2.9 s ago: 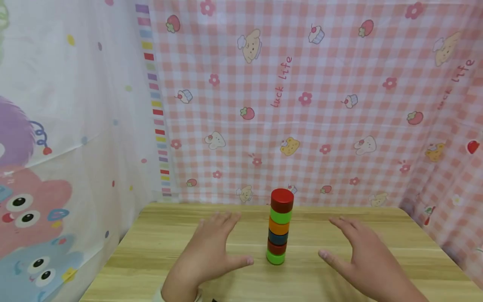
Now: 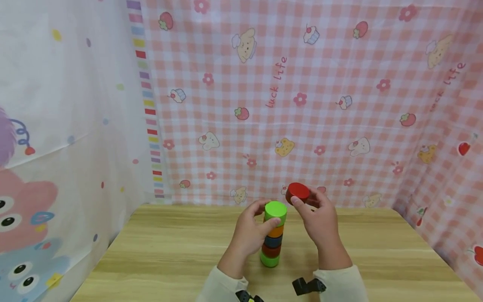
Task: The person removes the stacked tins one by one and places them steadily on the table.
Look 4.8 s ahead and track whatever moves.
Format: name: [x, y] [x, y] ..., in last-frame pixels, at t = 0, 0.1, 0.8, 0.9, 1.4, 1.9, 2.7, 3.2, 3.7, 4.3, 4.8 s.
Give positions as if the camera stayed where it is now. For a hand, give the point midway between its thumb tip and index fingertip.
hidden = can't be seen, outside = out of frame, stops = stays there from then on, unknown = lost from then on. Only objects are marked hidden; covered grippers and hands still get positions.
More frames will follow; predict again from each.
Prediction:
red round tin: [297, 194] [299, 195] [293, 212] [292, 215] [289, 225] [287, 228] [286, 230] stops
right hand: [293, 189] [294, 190] [289, 208] [288, 210] [285, 221] [283, 222] [281, 226] [281, 227] [291, 216] [295, 197] [281, 195]

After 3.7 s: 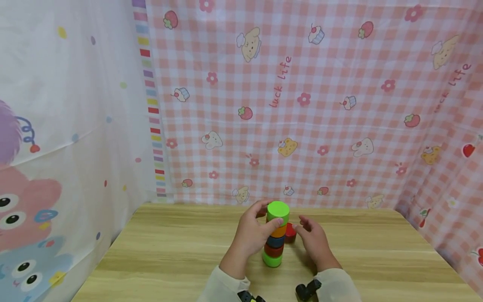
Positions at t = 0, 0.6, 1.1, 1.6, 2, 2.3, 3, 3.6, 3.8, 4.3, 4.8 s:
green round tin: [278, 213] [278, 213] [278, 213] [278, 212] [278, 213] [278, 213] [282, 210] [297, 204] [301, 203] [311, 205] [313, 213]
left hand: [277, 206] [276, 205] [276, 214] stops
right hand: [293, 216] [298, 198] [284, 195] [274, 203] [272, 206] [272, 206] [276, 203] [290, 197] [294, 196] [305, 196] [307, 204]

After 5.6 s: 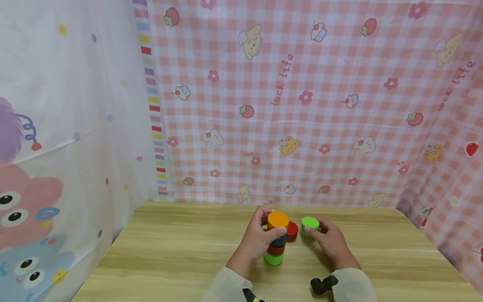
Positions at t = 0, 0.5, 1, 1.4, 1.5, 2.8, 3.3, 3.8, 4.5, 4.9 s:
orange round tin: [278, 222] [278, 222] [278, 222] [278, 222] [278, 222] [278, 222] [278, 222] [278, 221] [295, 214] [303, 213]
left hand: [278, 216] [278, 216] [278, 216] [278, 216] [278, 215] [278, 223] stops
right hand: [303, 219] [302, 221] [302, 224] [306, 217] [307, 215] [286, 202] [273, 214] [273, 216] [287, 206] [295, 205]

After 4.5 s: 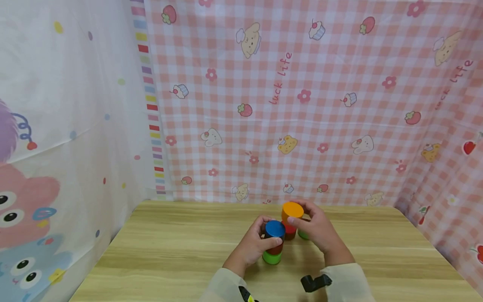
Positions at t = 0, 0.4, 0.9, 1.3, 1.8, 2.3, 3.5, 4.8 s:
orange round tin: [293, 213] [301, 212] [313, 214] [321, 217] [327, 221] [327, 224] stops
right hand: [285, 205] [294, 204] [306, 205] [314, 208] [320, 213] [320, 217] [327, 213] [286, 203]

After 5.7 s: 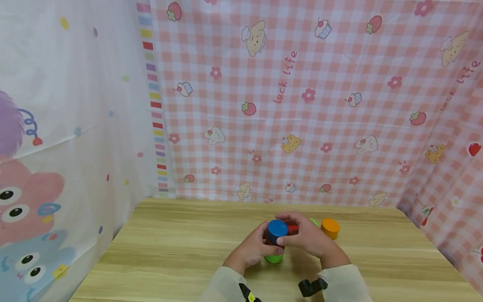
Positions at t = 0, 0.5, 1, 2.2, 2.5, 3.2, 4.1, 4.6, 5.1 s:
blue round tin: [277, 232] [279, 230] [292, 223] [330, 214] [343, 217] [353, 225] [350, 229] stops
right hand: [273, 223] [274, 223] [285, 216] [322, 207] [336, 209] [347, 216] [346, 222] [353, 214] [324, 195]

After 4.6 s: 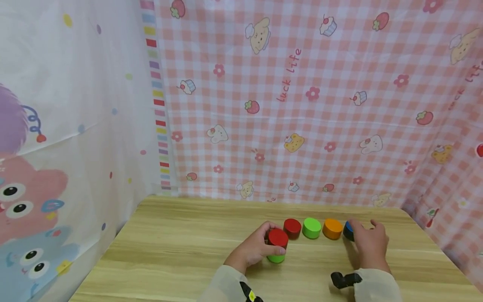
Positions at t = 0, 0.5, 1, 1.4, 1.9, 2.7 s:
red round tin: [278, 240] [278, 240] [278, 240] [278, 241] [284, 235] [335, 215]
left hand: [280, 236] [279, 242] [277, 245] stops
right hand: [356, 214] [327, 195] [283, 223] [275, 236] [280, 232] [330, 212]

